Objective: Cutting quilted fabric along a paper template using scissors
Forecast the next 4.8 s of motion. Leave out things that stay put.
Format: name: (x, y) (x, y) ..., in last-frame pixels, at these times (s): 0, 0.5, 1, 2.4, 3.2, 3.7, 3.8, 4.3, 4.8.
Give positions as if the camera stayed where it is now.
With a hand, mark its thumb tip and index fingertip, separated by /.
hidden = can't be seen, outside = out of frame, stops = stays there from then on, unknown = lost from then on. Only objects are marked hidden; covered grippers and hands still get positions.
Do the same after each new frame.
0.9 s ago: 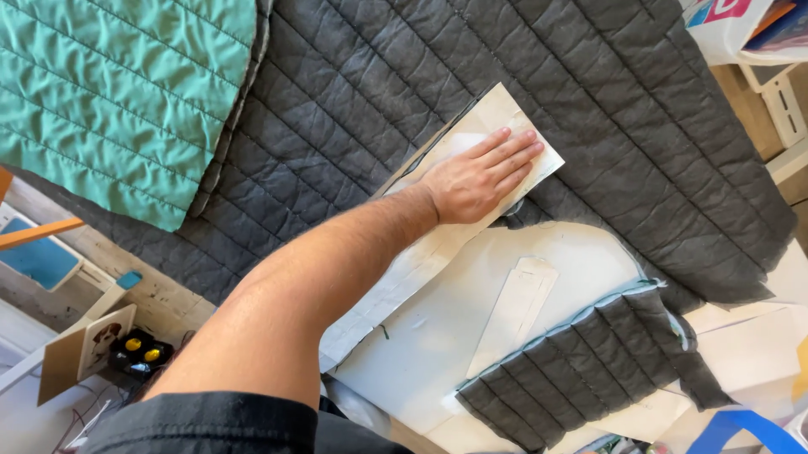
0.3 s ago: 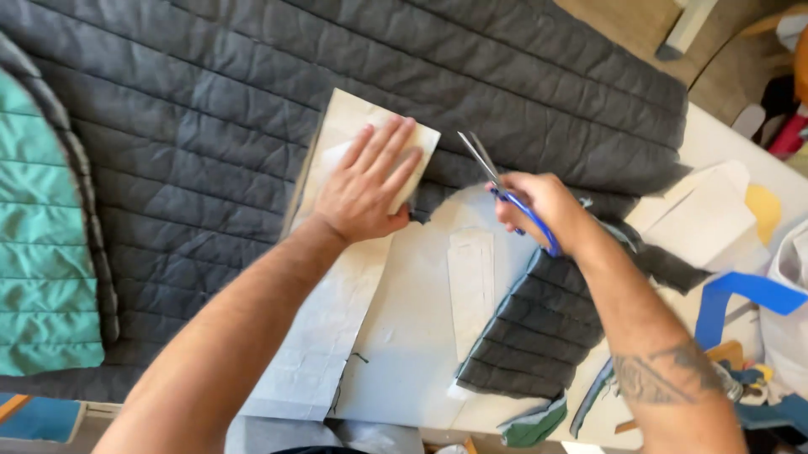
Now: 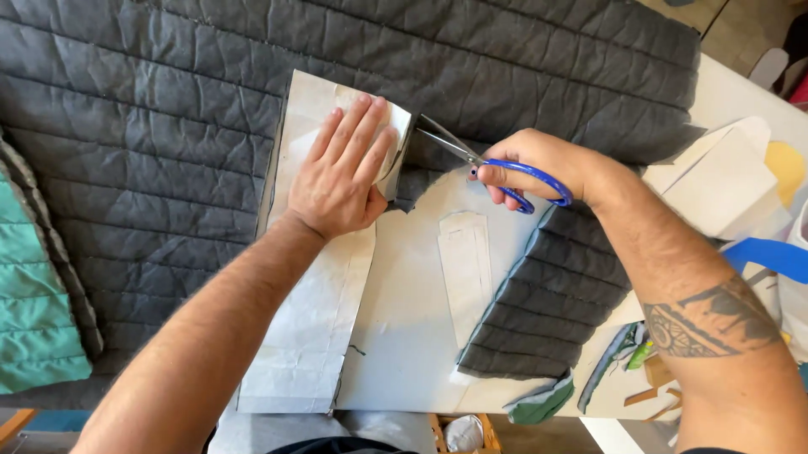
blue-handled scissors: (487, 165) (466, 141) (466, 130) (476, 126) (448, 118) (434, 109) (432, 110) (421, 104) (413, 100)
left hand: (370, 186)/(394, 127) (367, 181)/(391, 131) (393, 191)/(401, 132) (394, 182)/(380, 122) stops
right hand: (471, 173)/(499, 202) (444, 148)/(474, 172) (446, 148)/(479, 156) (457, 145)/(481, 146) (429, 140)/(456, 126) (407, 132)/(437, 119) (408, 135)/(436, 118) (400, 130)/(418, 115) (391, 122)/(417, 112)

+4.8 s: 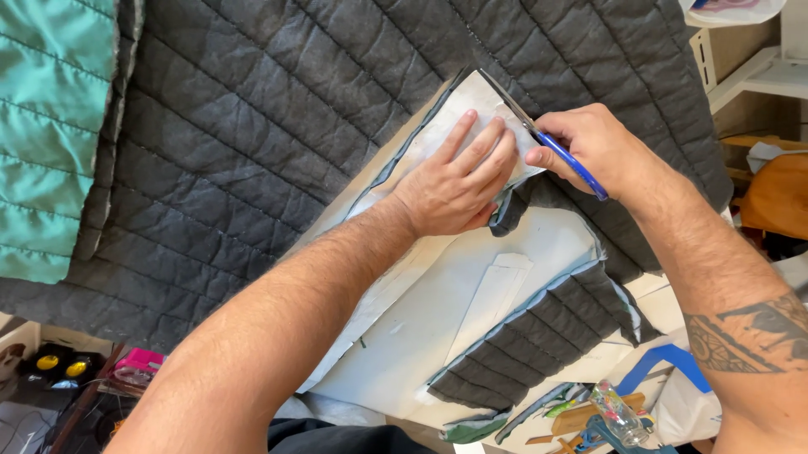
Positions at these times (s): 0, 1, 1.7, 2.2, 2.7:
blue-handled scissors: (540, 136) (534, 125) (569, 344) (433, 357) (450, 353)
left hand: (493, 198)/(517, 154) (493, 204)/(515, 151) (496, 194)/(517, 151) (276, 333)/(277, 321) (244, 382)/(241, 363)
right hand: (523, 149)/(537, 149) (511, 146)/(555, 140) (565, 365)/(537, 318) (423, 374)/(452, 363) (386, 436)/(402, 414)

